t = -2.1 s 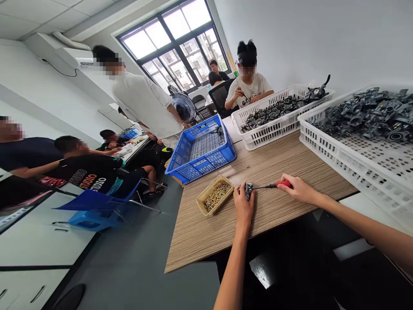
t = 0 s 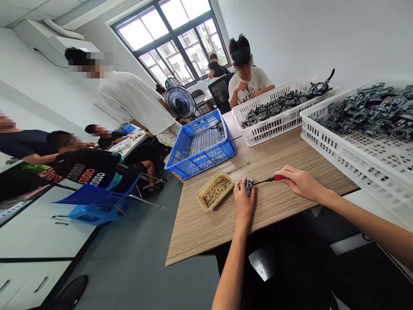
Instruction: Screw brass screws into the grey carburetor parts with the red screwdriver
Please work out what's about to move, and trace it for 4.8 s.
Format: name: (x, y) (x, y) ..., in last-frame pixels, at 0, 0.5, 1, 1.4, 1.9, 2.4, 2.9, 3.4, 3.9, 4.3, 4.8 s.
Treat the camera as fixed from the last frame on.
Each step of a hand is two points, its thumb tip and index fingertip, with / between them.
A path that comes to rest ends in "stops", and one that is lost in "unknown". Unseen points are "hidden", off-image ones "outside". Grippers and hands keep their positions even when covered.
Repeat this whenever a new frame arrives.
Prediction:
right hand: (283, 179)/(273, 177) (281, 182)/(282, 179) stops

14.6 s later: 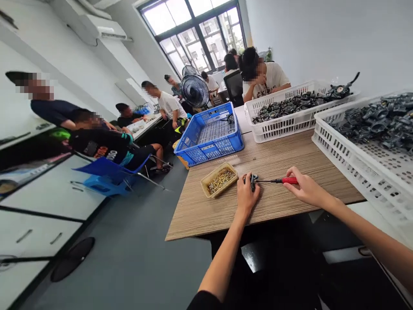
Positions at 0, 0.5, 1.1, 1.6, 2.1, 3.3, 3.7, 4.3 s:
red-handled screwdriver: (279, 181) (279, 182) (298, 196) (281, 207) (260, 192) hidden hidden hidden
grey carburetor part: (253, 181) (249, 178) (250, 185) (250, 186) (248, 188) hidden hidden hidden
left hand: (255, 184)/(253, 172) (258, 180)/(247, 166) (265, 188)/(255, 168) (264, 192)/(258, 171) (261, 193)/(259, 171) (260, 189)/(262, 177) stops
right hand: (284, 182)/(289, 181) (284, 186)/(287, 187) (300, 202)/(302, 203) (279, 213)/(285, 213) (256, 192)/(263, 197) unknown

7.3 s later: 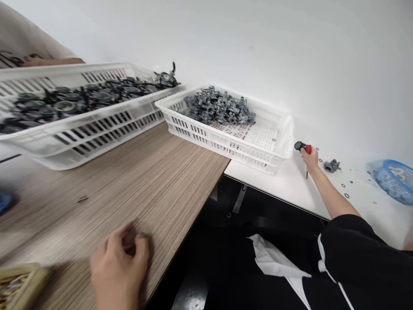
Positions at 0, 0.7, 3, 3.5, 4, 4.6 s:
red-handled screwdriver: hidden hidden (176, 177) (172, 196) (158, 207) (140, 190)
grey carburetor part: hidden hidden (158, 182) (150, 205) (131, 218) (118, 234)

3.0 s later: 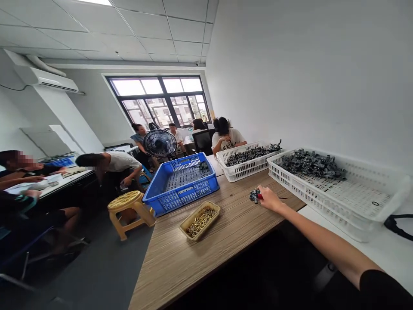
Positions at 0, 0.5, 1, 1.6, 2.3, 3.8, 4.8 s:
red-handled screwdriver: (262, 197) (257, 209) (250, 210) (247, 197) (260, 207) (282, 198) (248, 199)
grey carburetor part: (254, 196) (247, 208) (240, 209) (235, 212) (238, 213) (234, 208) (243, 205)
right hand: (261, 199)/(257, 192) (251, 211)/(250, 204) (241, 213)/(245, 208) (239, 200)/(247, 205) (251, 211)/(254, 212) (272, 195)/(270, 201) (241, 201)/(249, 201)

